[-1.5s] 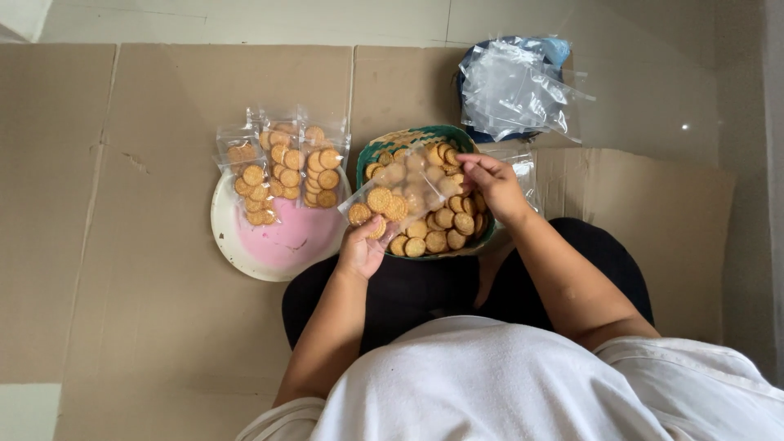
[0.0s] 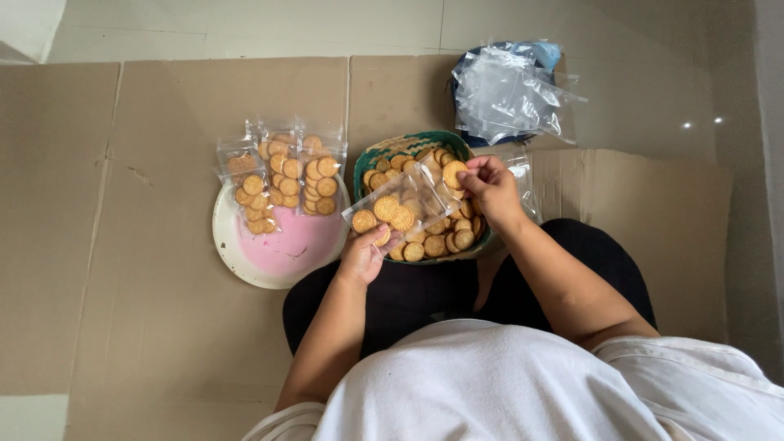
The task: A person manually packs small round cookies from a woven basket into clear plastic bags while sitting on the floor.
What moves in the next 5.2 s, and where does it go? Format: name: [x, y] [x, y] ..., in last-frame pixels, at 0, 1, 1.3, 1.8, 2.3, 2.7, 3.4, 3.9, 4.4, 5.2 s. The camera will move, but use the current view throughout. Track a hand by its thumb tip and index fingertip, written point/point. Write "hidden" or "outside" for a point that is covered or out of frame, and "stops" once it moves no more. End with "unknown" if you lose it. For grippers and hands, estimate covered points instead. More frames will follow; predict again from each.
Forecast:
clear plastic bag with a few cookies: [399, 207] [406, 217] [404, 216] [426, 231] [426, 253] [428, 252] [439, 248] [422, 239] [413, 236] [426, 238]
small round cookie: [454, 174] [435, 216] [433, 210] [446, 221] [429, 234] [428, 238] [430, 237] [413, 230] [403, 221] [428, 225]
left hand: [386, 224]/[380, 223] [394, 232]/[389, 228] [394, 230]/[387, 225] [390, 225]/[352, 201] [437, 272]/[432, 241] [434, 267]/[429, 246] [446, 253]/[440, 228] [430, 248]/[420, 224] [416, 236]/[413, 223] [431, 254]/[423, 237]
right hand: [459, 172]/[467, 165] [441, 226]/[428, 203] [441, 229]/[431, 196] [455, 231]/[438, 207] [451, 240]/[433, 216] [448, 242]/[428, 226] [448, 226]/[427, 224] [421, 217]/[418, 205] [416, 215]/[412, 211] [434, 223]/[416, 213]

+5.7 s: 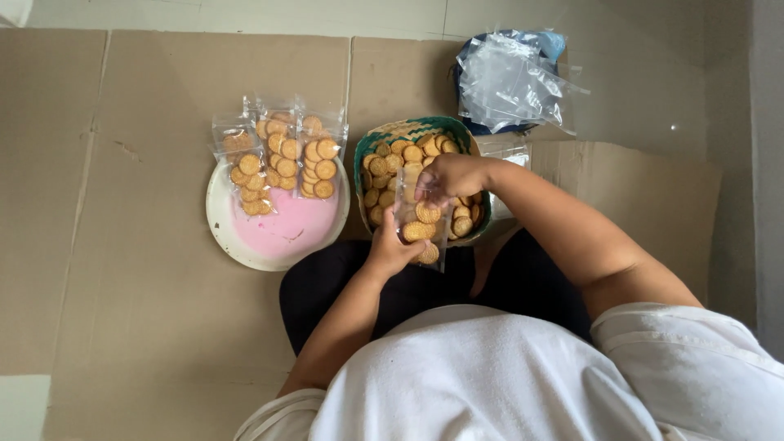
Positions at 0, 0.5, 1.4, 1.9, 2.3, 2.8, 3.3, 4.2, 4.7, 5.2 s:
clear plastic bag with a few cookies: [424, 222] [428, 222] [409, 218] [440, 236] [425, 240] [437, 252] stops
small round cookie: [429, 212] [432, 210] [407, 207] [441, 224] [423, 222] [431, 234] [435, 238] stops
left hand: [429, 245]/[400, 205] [435, 242]/[422, 224] [411, 223]/[403, 204] [444, 228]/[440, 211] [413, 208]/[414, 204] [424, 218]/[422, 217] [425, 229]/[423, 226] [423, 219]/[422, 219] [428, 220]/[420, 225] [421, 222]/[419, 223]
right hand: [434, 212]/[423, 203] [445, 210]/[431, 197] [421, 190]/[419, 181] [452, 201]/[452, 203] [433, 200]/[434, 200] [434, 215]/[436, 215] [424, 222]/[424, 215] [426, 220]/[426, 215] [432, 213]/[434, 212] [433, 219]/[438, 219]

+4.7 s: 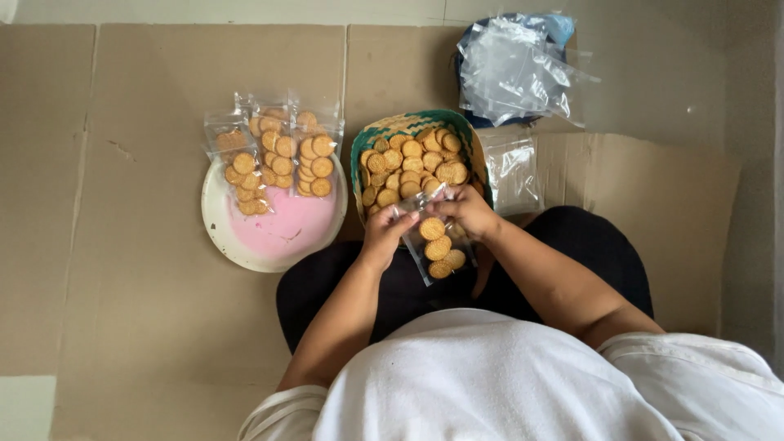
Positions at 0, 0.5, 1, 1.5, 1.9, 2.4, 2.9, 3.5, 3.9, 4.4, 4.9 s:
clear plastic bag with a few cookies: [435, 238] [435, 243] [462, 182] [461, 187] [443, 207] [436, 200] [432, 199] [434, 205] stops
small round cookie: [431, 228] [433, 232] [479, 166] [480, 170] [452, 190] [439, 182] [434, 181] [435, 186] [432, 193] [431, 196] [437, 187]
left hand: [424, 213]/[416, 218] [417, 215]/[414, 217] [408, 211]/[423, 206] [414, 209]/[410, 197] [448, 238]/[425, 194] [422, 210]/[421, 213] [418, 214]/[418, 212] [429, 220]/[422, 214] [431, 221]/[429, 217] [429, 221]/[420, 213] [434, 225]/[421, 204]
right hand: [428, 207]/[429, 205] [429, 213]/[434, 213] [497, 145]/[492, 152] [503, 151]/[497, 156] [466, 167]/[463, 172] [439, 212]/[434, 204] [446, 207]/[441, 204] [438, 205]/[435, 206] [435, 209]/[433, 208] [433, 212]/[434, 209] [429, 205]/[434, 205]

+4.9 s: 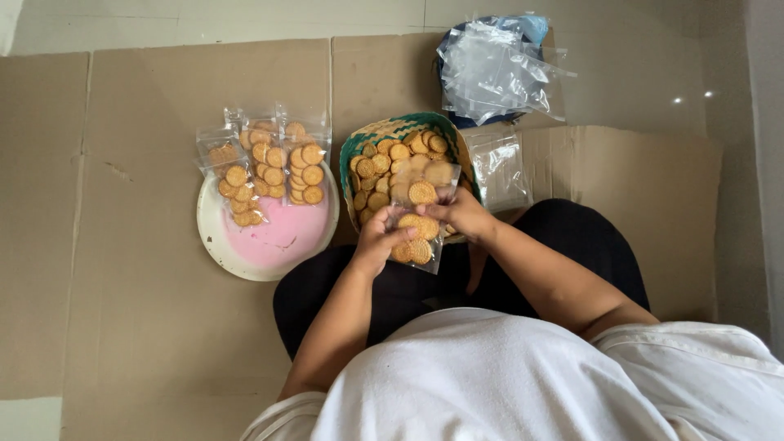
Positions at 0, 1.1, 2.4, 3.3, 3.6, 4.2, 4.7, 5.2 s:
clear plastic bag with a few cookies: [420, 217] [428, 246] [416, 220] [410, 205] [404, 201] [431, 222] [430, 228] [416, 195]
small round cookie: [423, 194] [421, 232] [415, 203] [412, 192] [407, 188] [434, 211] [437, 213] [436, 181]
left hand: [421, 232]/[408, 210] [408, 214]/[408, 214] [414, 218]/[413, 212] [406, 225]/[401, 204] [401, 223]/[395, 201] [417, 241]/[417, 216] [420, 242]/[419, 218] [373, 201]/[377, 185]
right hand: [415, 212]/[421, 211] [407, 213]/[407, 210] [432, 175]/[429, 183] [534, 203]/[554, 203] [560, 208]/[559, 202] [457, 172]/[453, 165] [435, 190]/[444, 192] [439, 146]/[440, 150]

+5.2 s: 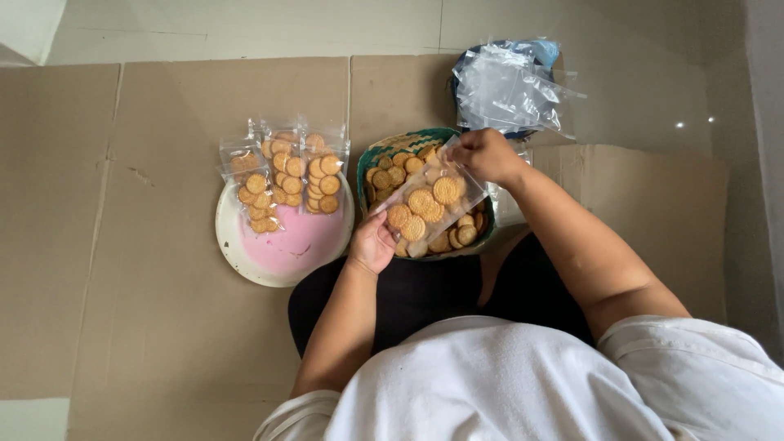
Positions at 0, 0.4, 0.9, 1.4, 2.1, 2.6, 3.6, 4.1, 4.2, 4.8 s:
clear plastic bag with a few cookies: [428, 203] [425, 197] [305, 154] [325, 178] [322, 175] [310, 184] stops
small round cookie: [447, 190] [442, 188] [304, 138] [334, 169] [328, 166] [317, 176] stops
empty clear plastic bag: [510, 189] [510, 189] [510, 189] [510, 189] [510, 189] [506, 191] [498, 200] [489, 206] [474, 225] [417, 262]
left hand: [386, 208]/[390, 193] [399, 216]/[390, 194] [308, 191]/[298, 192] [316, 208]/[293, 206] [319, 201]/[288, 189] [409, 238]/[405, 224] [413, 237]/[412, 223] [390, 223]/[394, 209] [390, 216]/[397, 205] [401, 211]/[437, 220]
right hand: [451, 156]/[452, 161] [455, 141]/[454, 160] [526, 189]/[531, 190] [510, 195]/[532, 163] [505, 182]/[502, 149] [501, 191]/[511, 152] [495, 196]/[501, 154] [529, 172]/[527, 139] [522, 189]/[508, 151] [448, 220]/[443, 185]

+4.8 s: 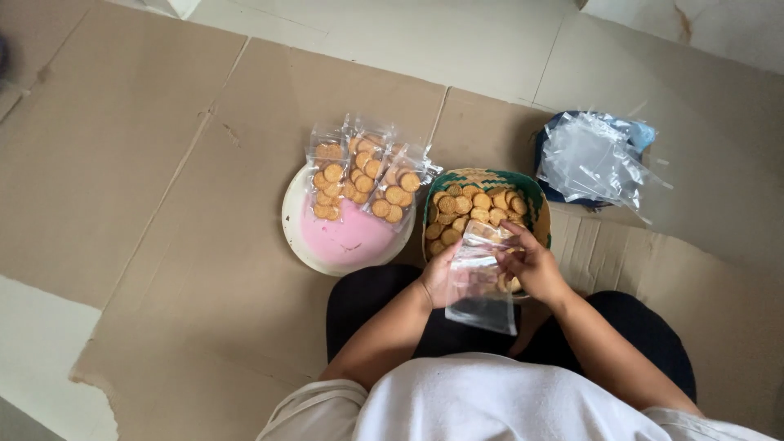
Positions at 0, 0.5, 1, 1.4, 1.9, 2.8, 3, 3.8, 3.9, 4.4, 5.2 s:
empty clear plastic bag: [485, 278] [478, 285] [477, 284] [485, 270] [490, 272] [487, 272] [485, 271] [480, 267] [479, 269] [493, 269] [486, 260]
left hand: [458, 234]/[490, 253] [453, 228]/[496, 237] [456, 231]/[495, 240] [443, 222]/[447, 213] [316, 201]/[304, 193] [328, 219]/[310, 209] [352, 217]/[333, 202] [442, 242]/[443, 223] [426, 228]/[427, 213] [435, 261]/[437, 249] [463, 326]/[482, 307]
right hand: [501, 256]/[505, 222] [491, 260]/[495, 227] [491, 262]/[494, 230] [514, 252]/[514, 227] [521, 254]/[520, 229] [518, 253]/[515, 229] [515, 252]/[512, 229] [507, 245]/[508, 217] [506, 246]/[506, 219] [498, 249]/[502, 222] [479, 268]/[480, 271]

